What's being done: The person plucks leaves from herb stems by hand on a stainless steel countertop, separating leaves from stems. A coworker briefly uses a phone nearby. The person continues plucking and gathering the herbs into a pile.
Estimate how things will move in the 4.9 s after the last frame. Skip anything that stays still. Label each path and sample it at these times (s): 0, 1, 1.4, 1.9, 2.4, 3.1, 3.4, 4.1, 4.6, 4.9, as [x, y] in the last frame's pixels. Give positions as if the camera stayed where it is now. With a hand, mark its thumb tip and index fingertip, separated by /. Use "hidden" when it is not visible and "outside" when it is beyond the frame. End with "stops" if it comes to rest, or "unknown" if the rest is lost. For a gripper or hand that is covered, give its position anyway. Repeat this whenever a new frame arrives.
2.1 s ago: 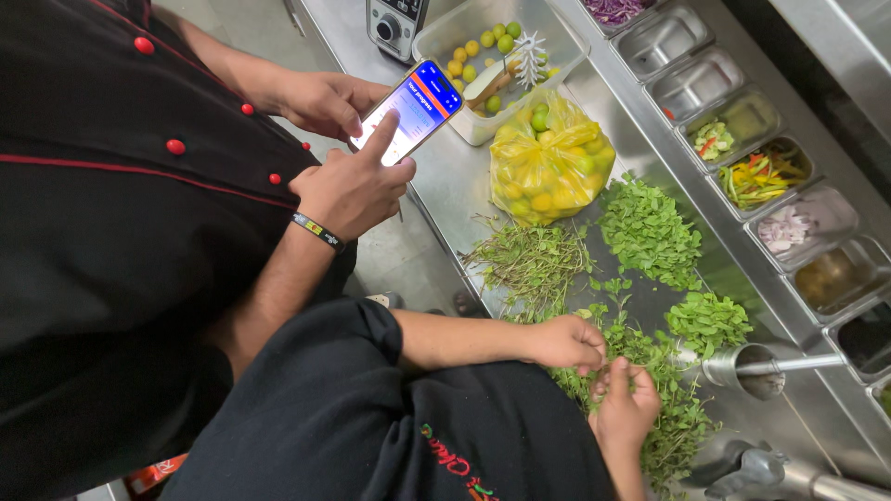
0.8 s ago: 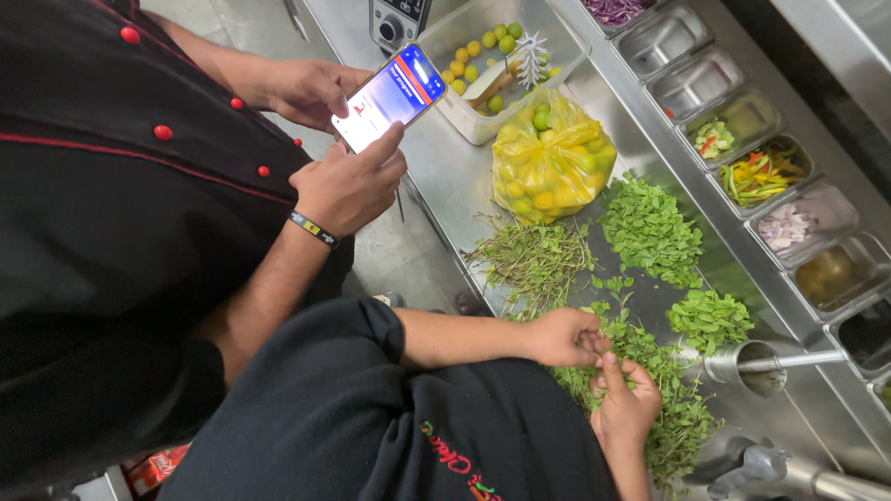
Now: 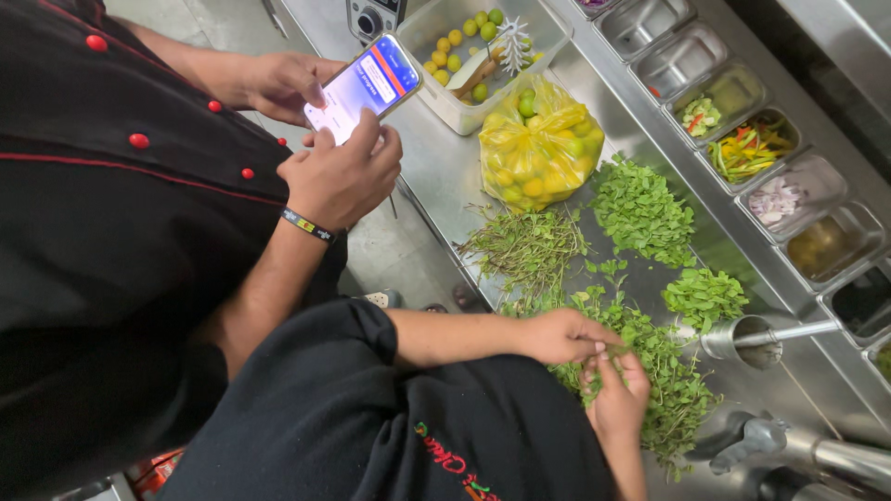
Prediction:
thin herb sprig: [607, 351] [596, 349] [591, 356] [597, 354] [607, 339] [596, 356] [590, 346] [570, 315] [526, 280] hidden
handful of plucked herb leaves: hidden [592, 373] [596, 375] [600, 377] [605, 380] [612, 384] [642, 329] [705, 214] hidden hidden
left hand: [599, 350]/[623, 344] [589, 347]/[582, 343] [586, 349]/[588, 346] [591, 358]/[585, 357] [596, 339]/[597, 340] [591, 350]/[580, 349] [584, 341]/[574, 341] [564, 312]/[553, 316] [522, 277]/[521, 280] [554, 282]/[547, 244]
right hand: [603, 352]/[600, 349] [604, 352]/[599, 352] [604, 350]/[596, 351] [602, 356]/[595, 359] [617, 362]/[608, 353] [595, 369]/[593, 368] [591, 368]/[590, 368] [684, 206]/[685, 207] [707, 230]/[712, 218] [710, 384]/[713, 369]

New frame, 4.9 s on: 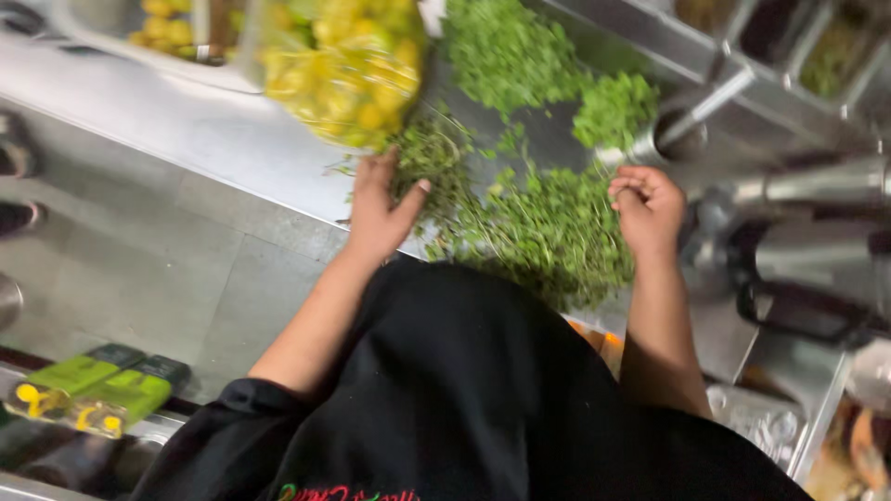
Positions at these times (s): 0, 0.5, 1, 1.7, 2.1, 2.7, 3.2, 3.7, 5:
leafy herb sprig: hidden hidden hidden hidden hidden [635, 210] [594, 198] [549, 204] [585, 218]
left hand: [421, 186]/[393, 150] [484, 175]/[472, 137] [506, 216]/[504, 214] [489, 219]/[488, 219] [487, 222]/[489, 222] [488, 223]/[487, 224] [509, 236]/[508, 227] [529, 237]/[524, 243] [500, 227]/[481, 224]
right hand: [624, 185]/[620, 168] [630, 235]/[637, 227] [587, 224]/[600, 213] [540, 237]/[549, 220] [599, 220]/[596, 210] [665, 210]/[670, 211] [609, 210]/[608, 210] [571, 223]/[585, 201] [620, 221]/[623, 209]

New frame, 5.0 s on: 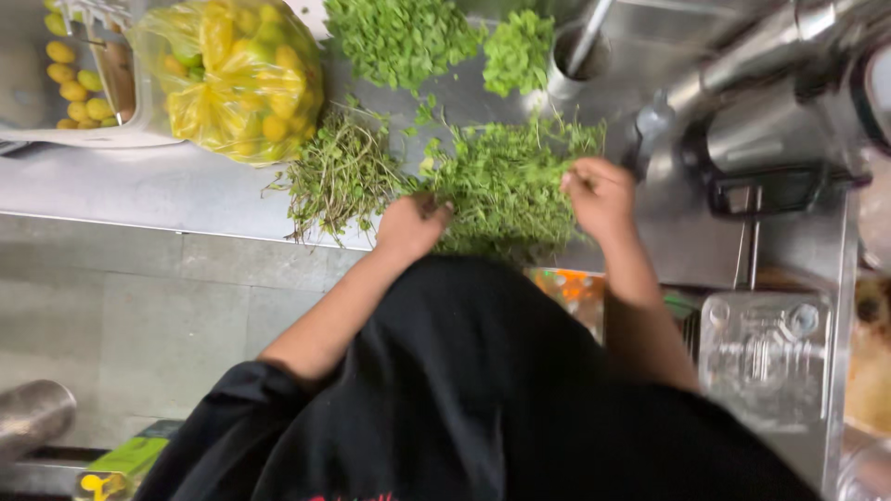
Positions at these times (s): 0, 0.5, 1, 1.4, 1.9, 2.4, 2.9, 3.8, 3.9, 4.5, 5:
leafy herb sprig: [540, 174] [548, 173] [511, 190] [555, 133] [462, 159] [470, 157] [476, 162] [460, 154] [469, 153] [496, 175] [477, 163]
handful of plucked herb leaves: hidden hidden hidden hidden hidden hidden hidden [498, 209] [497, 196] [513, 193] [527, 190]
left hand: [452, 206]/[438, 208] [466, 224]/[450, 221] [473, 216]/[469, 189] [457, 202]/[445, 186] [490, 202]/[502, 200] [481, 205]/[483, 212] [479, 209]/[474, 217] [461, 197]/[457, 211] [463, 205]/[461, 213] [470, 218]/[463, 225] [460, 208]/[452, 217]
right hand: [577, 167]/[577, 154] [583, 170]/[582, 156] [552, 184]/[551, 173] [593, 161]/[595, 147] [501, 195]/[504, 187] [488, 193]/[490, 186] [476, 202]/[482, 175] [507, 196]/[501, 200] [506, 189]/[495, 186] [482, 186]/[489, 179] [529, 174]/[525, 171]

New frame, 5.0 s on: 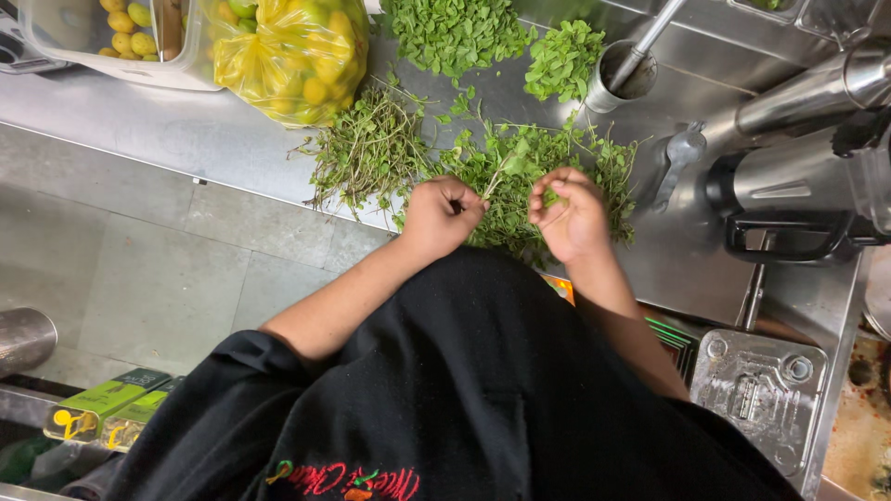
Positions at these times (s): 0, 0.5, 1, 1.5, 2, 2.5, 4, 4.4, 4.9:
leafy herb sprig: [507, 166] [527, 188] [514, 199] [492, 222] [502, 211] [485, 195] hidden hidden hidden
small herb sprig: hidden hidden hidden hidden hidden hidden [543, 177] [528, 185] [518, 189]
left hand: [483, 207]/[474, 214] [496, 223]/[484, 228] [483, 225]/[476, 229] [474, 225]/[473, 226] [482, 223]/[471, 228] [463, 192]/[453, 200] [431, 198]/[427, 183] [495, 218]/[501, 212] [504, 200]/[509, 200]
right hand: [554, 184]/[550, 181] [556, 172]/[558, 176] [548, 175]/[548, 180] [533, 185]/[534, 188] [525, 210]/[521, 199] [525, 215]/[528, 216] [535, 187]/[539, 186] [526, 200]/[529, 204] [515, 202]/[520, 192]

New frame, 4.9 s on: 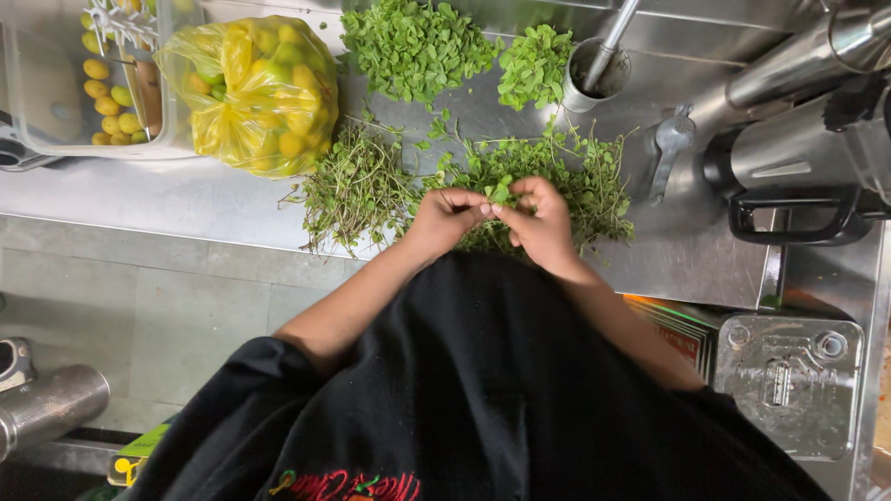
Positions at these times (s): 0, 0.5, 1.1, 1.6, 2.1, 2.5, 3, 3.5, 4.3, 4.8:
small herb sprig: [501, 195] [479, 195] [468, 203] [478, 217] [382, 191] hidden hidden hidden hidden hidden
small herb sprig: hidden hidden hidden hidden hidden hidden [471, 207] [490, 200] [485, 207] [486, 214]
handful of plucked herb leaves: hidden hidden [497, 231] [505, 226] [579, 195] hidden hidden hidden [521, 222] hidden
left hand: [489, 208]/[494, 207] [467, 207]/[471, 209] [457, 215]/[459, 217] [467, 233]/[467, 237] [385, 187]/[383, 182] [399, 199]/[392, 189] [438, 220]/[439, 202] [481, 221]/[479, 227] [473, 227]/[471, 231] [471, 227]/[471, 228]
right hand: [500, 207]/[505, 197] [514, 212]/[523, 186] [491, 209]/[483, 203] [503, 206]/[493, 200] [592, 177]/[584, 180] [505, 203]/[508, 197] [484, 207]/[483, 206] [498, 202]/[498, 209] [512, 196]/[509, 199] [507, 194]/[507, 209]

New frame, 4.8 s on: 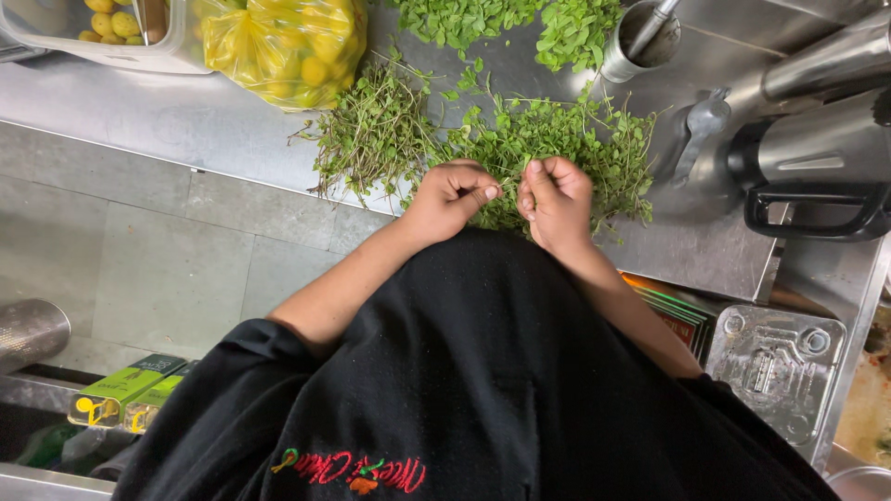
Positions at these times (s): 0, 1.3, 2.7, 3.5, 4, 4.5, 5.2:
handful of plucked herb leaves: hidden hidden hidden [634, 195] [619, 199] [592, 212] hidden
left hand: [495, 193]/[495, 195] [419, 150]/[409, 130] [471, 205]/[471, 192] [473, 177]/[475, 154] [469, 170]/[464, 158] [553, 184]/[562, 180] [551, 194]/[565, 196]
right hand: [535, 163]/[533, 178] [539, 165]/[544, 177] [522, 209]/[526, 202] [609, 195]/[609, 191] [600, 193]/[600, 189] [562, 209]/[570, 206] [574, 200]/[569, 198]

